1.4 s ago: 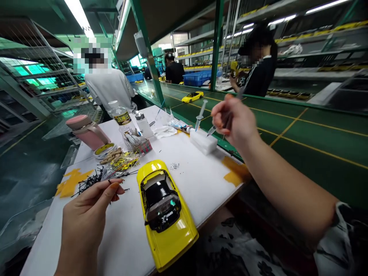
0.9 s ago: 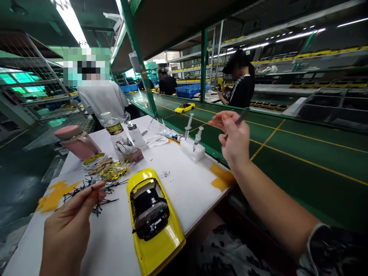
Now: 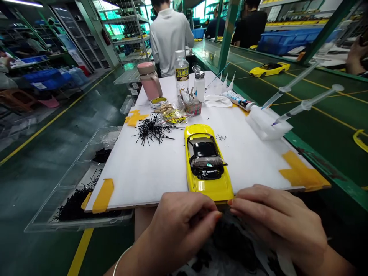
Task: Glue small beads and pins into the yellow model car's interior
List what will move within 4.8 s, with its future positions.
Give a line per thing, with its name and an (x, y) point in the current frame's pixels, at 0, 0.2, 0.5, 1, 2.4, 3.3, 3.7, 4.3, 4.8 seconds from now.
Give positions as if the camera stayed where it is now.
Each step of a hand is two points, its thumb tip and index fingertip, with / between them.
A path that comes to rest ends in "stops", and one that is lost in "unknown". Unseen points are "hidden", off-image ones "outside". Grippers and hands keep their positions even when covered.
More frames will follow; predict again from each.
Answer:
metal tweezers: (283, 257) hidden hidden hidden hidden hidden hidden (304, 163) (250, 127)
thin black pin: (222, 204) (215, 182) (207, 175) (215, 175) (213, 175) hidden hidden hidden hidden
left hand: (216, 212)/(215, 218) (189, 184)/(191, 188) (185, 175)/(188, 177) (187, 168)/(188, 165) (189, 170)/(177, 148) (198, 171)/(187, 142) (198, 170)/(188, 143) (193, 162)/(187, 144) (197, 167)/(188, 147)
right hand: (238, 206)/(231, 205) (235, 181)/(234, 183) (228, 175)/(226, 178) (224, 174)/(221, 176) (223, 173)/(220, 174) (227, 178)/(220, 176) (228, 177)/(220, 178) (273, 154)/(263, 163) (233, 133)/(233, 132)

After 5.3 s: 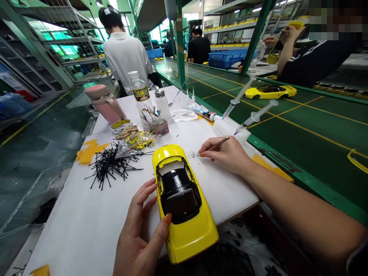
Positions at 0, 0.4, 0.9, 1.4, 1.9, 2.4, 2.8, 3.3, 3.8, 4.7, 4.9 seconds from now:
metal tweezers: (214, 146) (215, 146) (214, 146) (217, 144) (232, 161) (231, 161) (231, 161) (229, 165) (223, 167) (227, 175) (219, 194)
right hand: (199, 154)/(201, 155) (200, 153)/(201, 153) (201, 154)/(200, 154) (202, 151)/(203, 150) (213, 167)/(214, 167) (213, 166)/(213, 167) (213, 166)/(213, 167) (207, 176)/(207, 175) (203, 179)/(202, 179) (219, 176)/(204, 171) (216, 190)/(200, 180)

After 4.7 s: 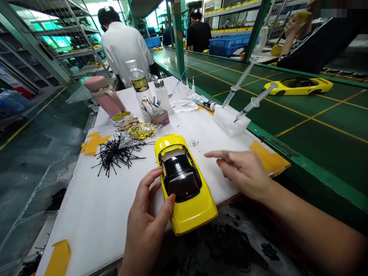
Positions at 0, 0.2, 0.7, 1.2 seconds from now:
metal tweezers: (227, 159) (219, 177) (214, 180) (225, 179)
right hand: (219, 161)/(205, 157) (216, 173)/(200, 165) stops

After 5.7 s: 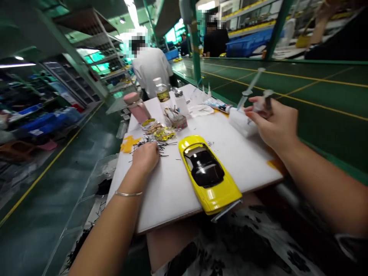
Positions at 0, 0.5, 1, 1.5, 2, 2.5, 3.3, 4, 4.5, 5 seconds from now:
glue syringe with purple needle: (262, 104) (273, 86) (301, 131) (280, 215) (292, 220) (328, 221) (332, 163) outside (295, 154) (299, 142)
metal tweezers: (269, 105) (271, 96) (324, 134) (311, 187) (300, 235) (316, 218) (356, 178) outside (314, 162) (318, 148)
thin black pin: hidden hidden (150, 142) (183, 198) hidden hidden hidden hidden hidden hidden
left hand: (158, 150)/(158, 152) (156, 153)/(156, 153) (151, 147)/(152, 140) (201, 219)/(193, 193) (216, 250)/(229, 248) (228, 245)/(240, 255) (203, 178)/(206, 164) unknown
right hand: (247, 113)/(249, 99) (255, 95)/(257, 100) (281, 136)/(283, 121) (258, 206)/(252, 197) (274, 221)/(268, 223) (308, 226)/(318, 240) outside/(344, 148) outside (337, 123)/(311, 138) (357, 106)/(315, 128)

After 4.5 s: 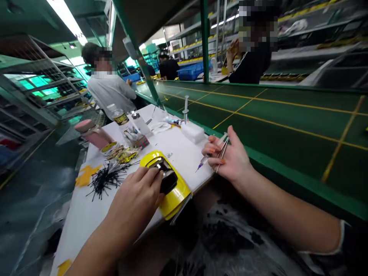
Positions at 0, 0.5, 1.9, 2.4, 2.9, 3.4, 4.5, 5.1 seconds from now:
glue syringe with purple needle: (213, 150) (211, 142) (192, 152) (191, 152) (213, 132) hidden (165, 182) (187, 159)
metal tweezers: (222, 153) (220, 144) (198, 153) (197, 152) (216, 136) hidden (171, 182) (195, 152)
thin black pin: hidden hidden (125, 161) (123, 160) (119, 160) (118, 161) (119, 160) (121, 159)
left hand: (158, 189)/(163, 173) (158, 185)/(163, 171) (130, 161)/(120, 159) (130, 161)/(119, 158) (125, 161)/(118, 159) (123, 161)/(120, 159) stops
right hand: (227, 127)/(214, 139) (229, 117)/(212, 133) (200, 132)/(201, 148) (199, 133)/(200, 149) (218, 120)/(212, 139) unknown

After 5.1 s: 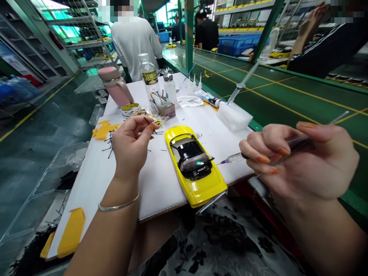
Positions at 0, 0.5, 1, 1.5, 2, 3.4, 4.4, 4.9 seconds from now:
glue syringe with purple needle: (270, 148) (255, 152) (254, 153) (256, 157) hidden (237, 184) (226, 182) (268, 89)
metal tweezers: (302, 143) (276, 148) (277, 146) (287, 148) hidden hidden (234, 154) (296, 66)
left hand: (155, 126)/(153, 121) (155, 126)/(153, 122) (152, 126)/(151, 122) (152, 126)/(151, 122) (190, 156)/(200, 153) (172, 171)/(170, 158) (189, 175)/(179, 143) (189, 174)/(175, 144)
right hand: (299, 122)/(292, 159) (275, 129)/(271, 159) (275, 129)/(269, 163) (280, 143)/(273, 174) (265, 168)/(258, 159) (218, 173)/(215, 174) (214, 170)/(212, 170) (262, 65)/(254, 94)

